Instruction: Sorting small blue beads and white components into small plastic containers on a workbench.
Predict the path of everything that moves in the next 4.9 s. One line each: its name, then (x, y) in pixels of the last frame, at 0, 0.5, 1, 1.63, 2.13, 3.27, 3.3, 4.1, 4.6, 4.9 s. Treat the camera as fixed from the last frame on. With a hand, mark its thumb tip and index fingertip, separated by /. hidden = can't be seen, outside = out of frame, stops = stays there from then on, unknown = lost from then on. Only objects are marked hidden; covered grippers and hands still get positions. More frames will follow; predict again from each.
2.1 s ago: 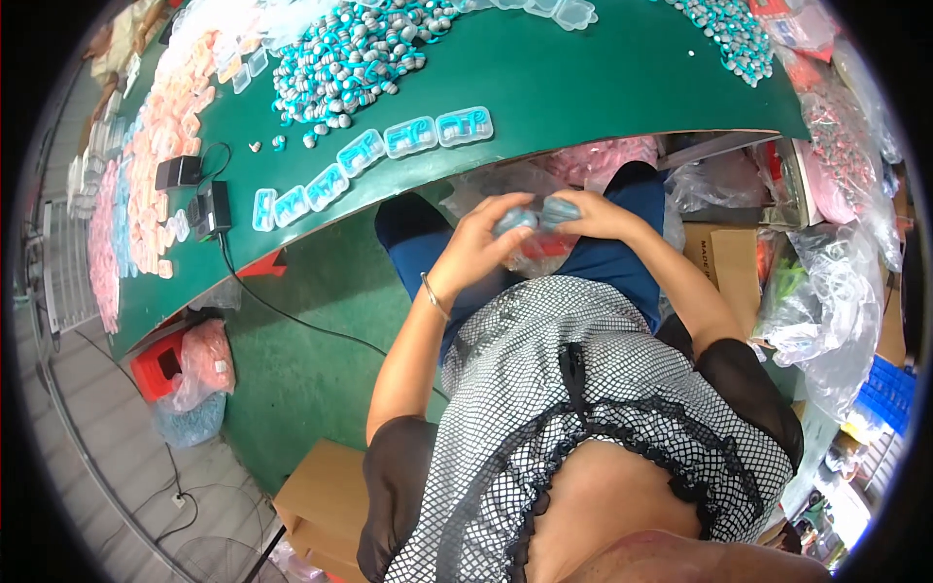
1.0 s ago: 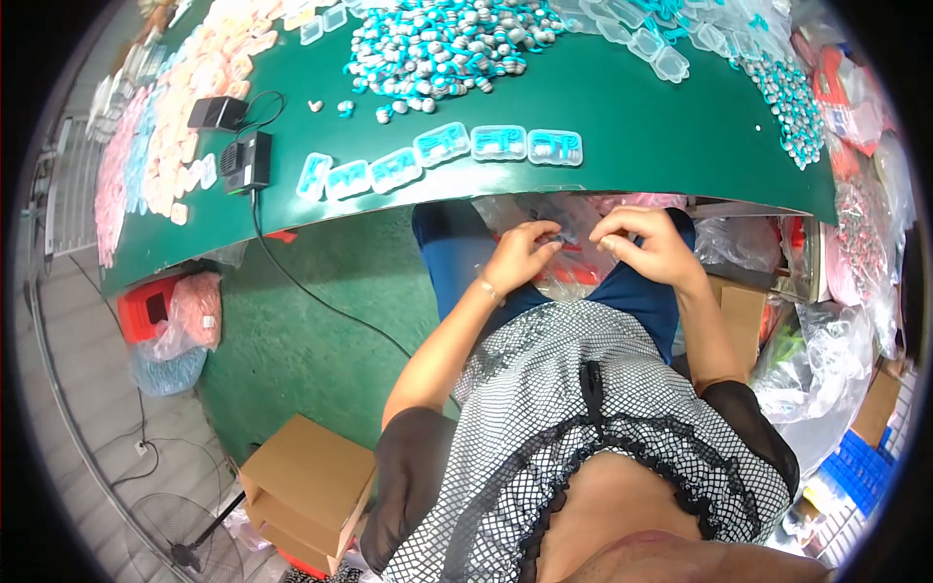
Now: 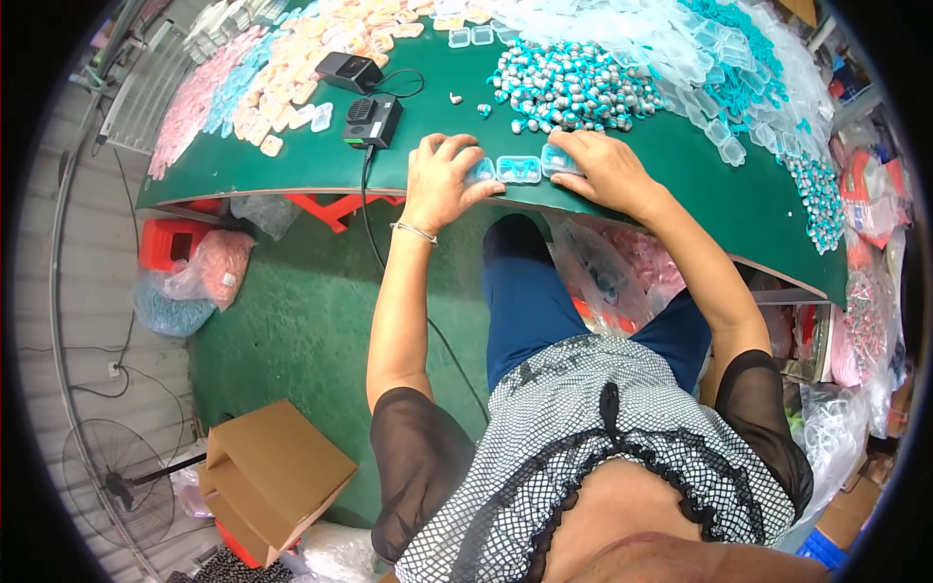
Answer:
clear box with blue parts: (477, 171) (482, 158) (461, 154) (468, 155) (546, 187) hidden hidden hidden hidden hidden
clear box with blue parts: (518, 169) (518, 171) (512, 173) (507, 170) (599, 219) hidden hidden hidden hidden hidden
clear box with blue parts: (561, 166) (561, 165) (528, 168) (509, 166) (613, 214) hidden hidden hidden hidden hidden
clear box with blue parts: (561, 156) (563, 157) (531, 160) (511, 159) (626, 207) hidden hidden hidden hidden hidden
left hand: (499, 189)/(480, 156) (498, 156)/(485, 140) (485, 146)/(472, 128) (486, 144)/(468, 130) (561, 167)/(550, 143) (601, 289)/(593, 274) (613, 291)/(606, 278) (651, 236)/(657, 220) (643, 193)/(646, 185) (648, 193)/(653, 184)
right hand: (559, 173)/(552, 137) (559, 175)/(558, 141) (527, 179)/(528, 142) (513, 183)/(503, 139) (613, 234)/(617, 185) (602, 271)/(609, 260) (611, 270)/(619, 261) (719, 168)/(721, 140) (662, 84)/(634, 32) (663, 84)/(651, 40)

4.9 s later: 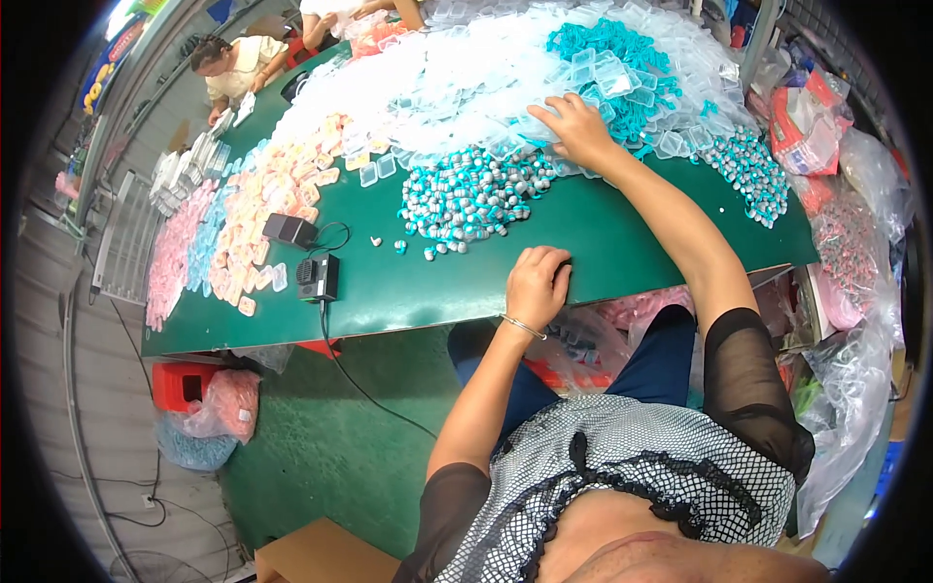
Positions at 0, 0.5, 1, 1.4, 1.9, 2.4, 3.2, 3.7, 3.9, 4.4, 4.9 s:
empty clear hinged box: hidden (561, 210) (547, 236) (515, 277) (504, 285) (485, 285) (481, 282) (477, 286) (477, 285) (470, 288) (470, 288)
empty clear hinged box: hidden hidden (590, 245) (590, 248) (580, 248) (558, 274) (520, 293) stops
empty clear hinged box: hidden hidden hidden hidden hidden (607, 245) (607, 245) (603, 250) (588, 259) (575, 265) (551, 274)
left hand: (565, 266)/(566, 256) (549, 253)/(534, 222) (522, 240)/(522, 228) (495, 266)/(480, 255) (486, 303)/(484, 290) (500, 302)/(491, 297) (502, 311)/(505, 289) (499, 317)/(503, 303) (498, 317)/(501, 304) (526, 309)/(516, 267) (529, 310)/(508, 269)
right hand: (559, 143)/(530, 108) (596, 233)/(573, 195) (599, 253)/(577, 219) (618, 249)/(582, 230) (597, 255)/(573, 229) (567, 257)/(547, 244) (545, 301)/(538, 289) (601, 270)/(603, 240) (602, 269)/(598, 242) (572, 290)/(579, 277) (562, 229)/(565, 204)

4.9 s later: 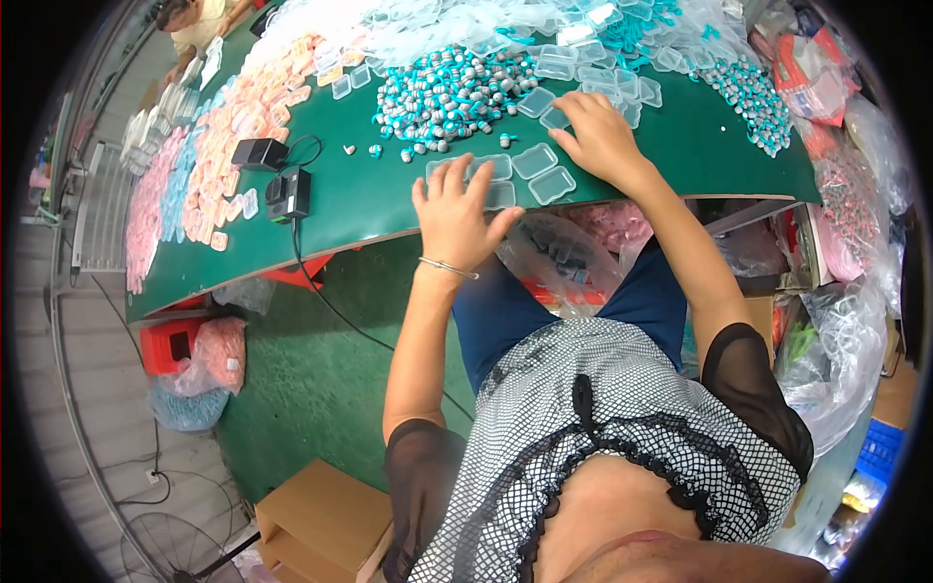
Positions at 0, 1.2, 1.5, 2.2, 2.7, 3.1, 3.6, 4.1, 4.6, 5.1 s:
empty clear hinged box: (545, 109) (586, 168) stops
empty clear hinged box: hidden hidden hidden hidden (611, 106) (644, 97) (636, 155) (642, 160) (628, 161) (625, 162)
empty clear hinged box: hidden hidden hidden hidden hidden (684, 91) (691, 120) (703, 164) (686, 146) (671, 158)
left hand: (518, 212)/(495, 167) (541, 205)/(526, 168) (554, 198)/(543, 158) (557, 201)/(548, 162) (595, 118)/(579, 99) (623, 107)/(613, 95) (630, 195)/(636, 178) (615, 191)/(625, 161) (607, 192)/(609, 161) (607, 197)/(605, 164)
right hand: (554, 129)/(556, 104) (599, 163)/(585, 148) (615, 179)/(611, 165) (601, 133)/(600, 116) (621, 87)/(617, 73) (671, 109)/(662, 95) (683, 139)/(682, 131) (702, 154)/(689, 138) (684, 170)/(680, 158) (653, 183)/(654, 167)

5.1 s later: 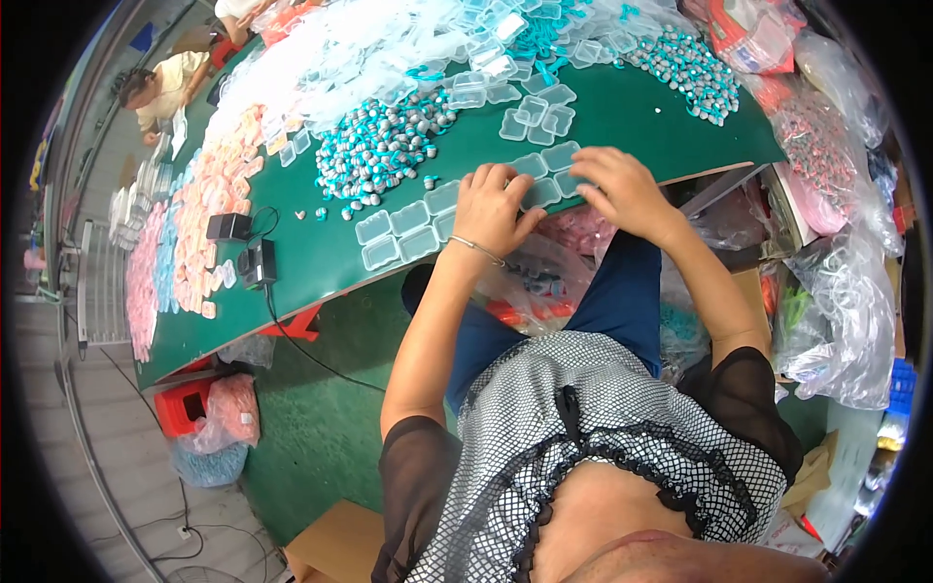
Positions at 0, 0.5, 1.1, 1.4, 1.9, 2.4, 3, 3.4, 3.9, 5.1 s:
empty clear hinged box: (550, 127) (542, 125) (612, 151) (597, 160) stops
empty clear hinged box: (522, 118) (522, 118) (522, 118) (522, 118) (520, 130) (631, 137) (619, 151) stops
empty clear hinged box: hidden hidden (553, 88) (553, 88) (553, 88) (553, 88) (553, 88) (582, 88) (675, 140) (656, 142)
left hand: (538, 214)/(530, 181) (577, 201)/(571, 170) (565, 203)/(562, 173) (563, 204)/(560, 173) (609, 207)/(607, 173) (592, 212)/(595, 182) (587, 211)/(590, 180) (550, 152)/(555, 131) (624, 112)/(619, 99) (440, 81)/(435, 73)
right hand: (585, 188)/(581, 172) (530, 128)/(531, 111) (635, 158)/(633, 159) (617, 156)/(613, 157) (507, 141)/(519, 130) (655, 146)/(652, 141) (590, 114)/(577, 101) (599, 113)/(596, 106) (685, 170)/(682, 164) (533, 103)/(524, 97)

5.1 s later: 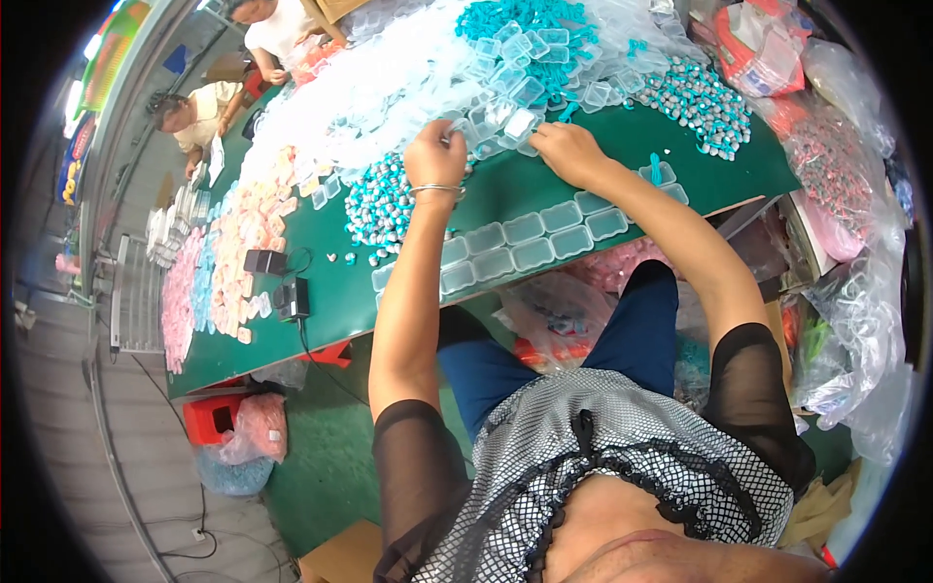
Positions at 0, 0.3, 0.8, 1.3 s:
empty clear hinged box: (525, 141) (598, 149) (693, 151) (701, 175)
empty clear hinged box: (464, 133) (519, 154) (597, 163) (610, 176)
left hand: (455, 133)/(451, 125) (512, 150)/(509, 146) (584, 165)/(580, 159) (597, 178)/(594, 172)
right hand: (547, 149)/(539, 144) (626, 140)/(617, 136) (710, 154)/(712, 155) (702, 149)/(697, 146)

